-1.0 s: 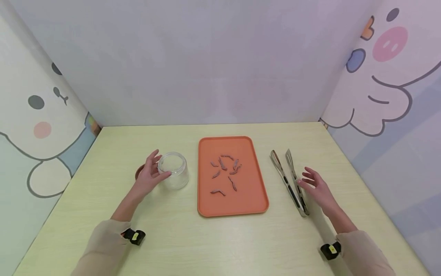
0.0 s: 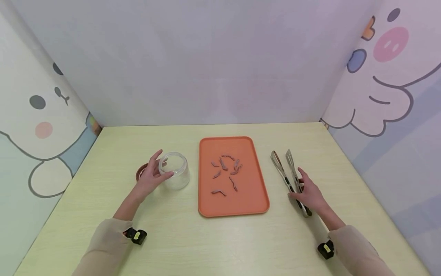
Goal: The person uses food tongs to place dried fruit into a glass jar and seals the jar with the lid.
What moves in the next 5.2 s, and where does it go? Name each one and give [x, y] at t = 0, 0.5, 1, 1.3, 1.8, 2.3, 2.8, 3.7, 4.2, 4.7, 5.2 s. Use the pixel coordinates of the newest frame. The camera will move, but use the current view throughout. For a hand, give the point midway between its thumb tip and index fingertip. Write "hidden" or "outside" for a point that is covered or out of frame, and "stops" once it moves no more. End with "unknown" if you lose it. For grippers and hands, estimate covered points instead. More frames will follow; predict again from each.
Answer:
metal food tongs: [292, 182] [291, 173] [296, 168] [294, 164] [272, 179] [256, 187] [252, 189] [254, 189] [256, 181] [249, 168] [234, 159]
thin dried fruit strip: [234, 184] [234, 184] [234, 184] [234, 184] [234, 184] [234, 184] [232, 183] [230, 183] [231, 175] [223, 161] [207, 153]
right hand: [297, 182] [304, 182] [308, 179] [308, 176] [286, 188] [269, 197] [264, 199] [267, 198] [268, 191] [262, 177] [248, 167]

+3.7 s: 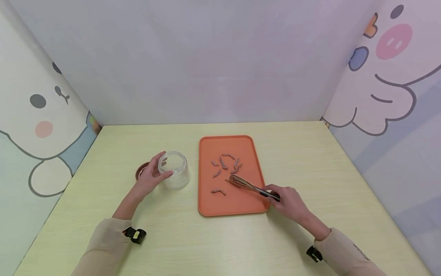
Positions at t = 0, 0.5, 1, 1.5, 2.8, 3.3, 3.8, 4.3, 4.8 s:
metal food tongs: [254, 189] [256, 181] [249, 168] [234, 159] [196, 158] [196, 158] [217, 152] [240, 166] [247, 185]
thin dried fruit strip: [230, 182] [231, 174] [222, 161] [206, 153] [169, 156] hidden hidden hidden hidden
right hand: [267, 198] [268, 191] [262, 177] [247, 167] [209, 164] [210, 164] [230, 158] [253, 174] [260, 193]

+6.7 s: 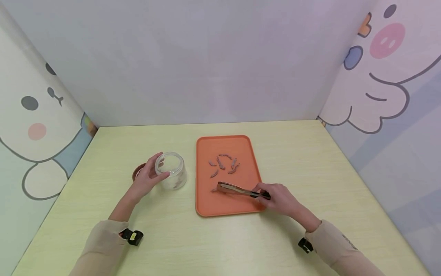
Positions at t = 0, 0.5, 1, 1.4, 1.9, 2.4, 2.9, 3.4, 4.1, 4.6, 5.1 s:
metal food tongs: [243, 192] [248, 183] [250, 172] [247, 165] [233, 157] [218, 156] [202, 159] [193, 160] [211, 153] [236, 150] [258, 157]
bent dried fruit strip: [216, 189] [221, 179] [222, 166] [218, 157] [204, 151] [188, 153] [173, 157] hidden hidden hidden hidden
right hand: [256, 199] [261, 192] [262, 181] [259, 174] [246, 166] [232, 164] [215, 166] [207, 166] [225, 160] [247, 159] [267, 166]

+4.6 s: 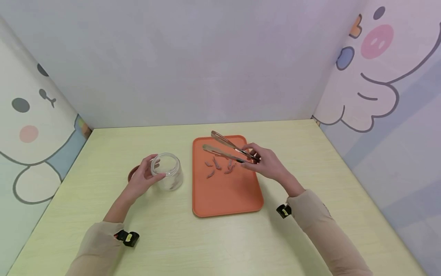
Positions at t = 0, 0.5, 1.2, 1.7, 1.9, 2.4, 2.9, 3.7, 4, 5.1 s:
metal food tongs: [232, 150] [254, 157] [247, 168] [239, 170] [237, 170] [236, 171] [237, 172] [241, 169] [241, 172] [239, 177]
right hand: [243, 159] [263, 165] [257, 176] [249, 179] [247, 178] [246, 179] [247, 180] [251, 178] [251, 180] [250, 184]

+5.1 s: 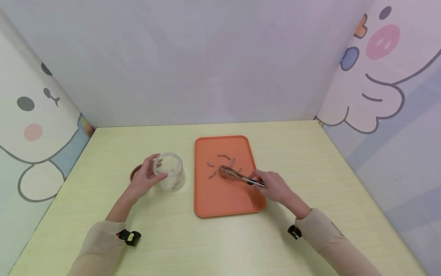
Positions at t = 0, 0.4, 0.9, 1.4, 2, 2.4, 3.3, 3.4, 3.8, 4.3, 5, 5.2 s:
metal food tongs: [241, 178] [240, 178] [242, 177] [241, 166] [226, 156] [211, 157] [190, 163] [190, 163] [203, 156] [234, 156] [260, 168] [263, 170]
thick dried fruit strip: [223, 172] [223, 172] [223, 170] [219, 157] [202, 146] [184, 147] [164, 156] hidden hidden hidden hidden hidden
right hand: [252, 185] [252, 186] [252, 186] [252, 175] [238, 164] [224, 164] [203, 170] [203, 170] [215, 164] [246, 163] [272, 172] [275, 174]

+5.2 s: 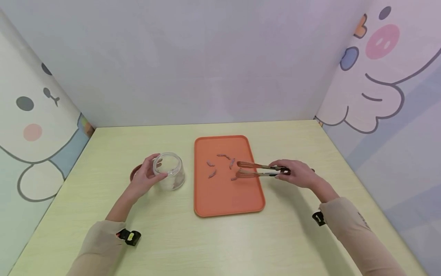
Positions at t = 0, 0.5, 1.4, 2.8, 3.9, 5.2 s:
metal food tongs: [263, 170] [261, 172] [257, 176] [248, 165] [215, 152] [201, 152]
curved dried fruit strip: [236, 178] [236, 178] [233, 177] [220, 164] [183, 152] hidden
right hand: [275, 173] [272, 175] [270, 180] [259, 171] [228, 158] [213, 157]

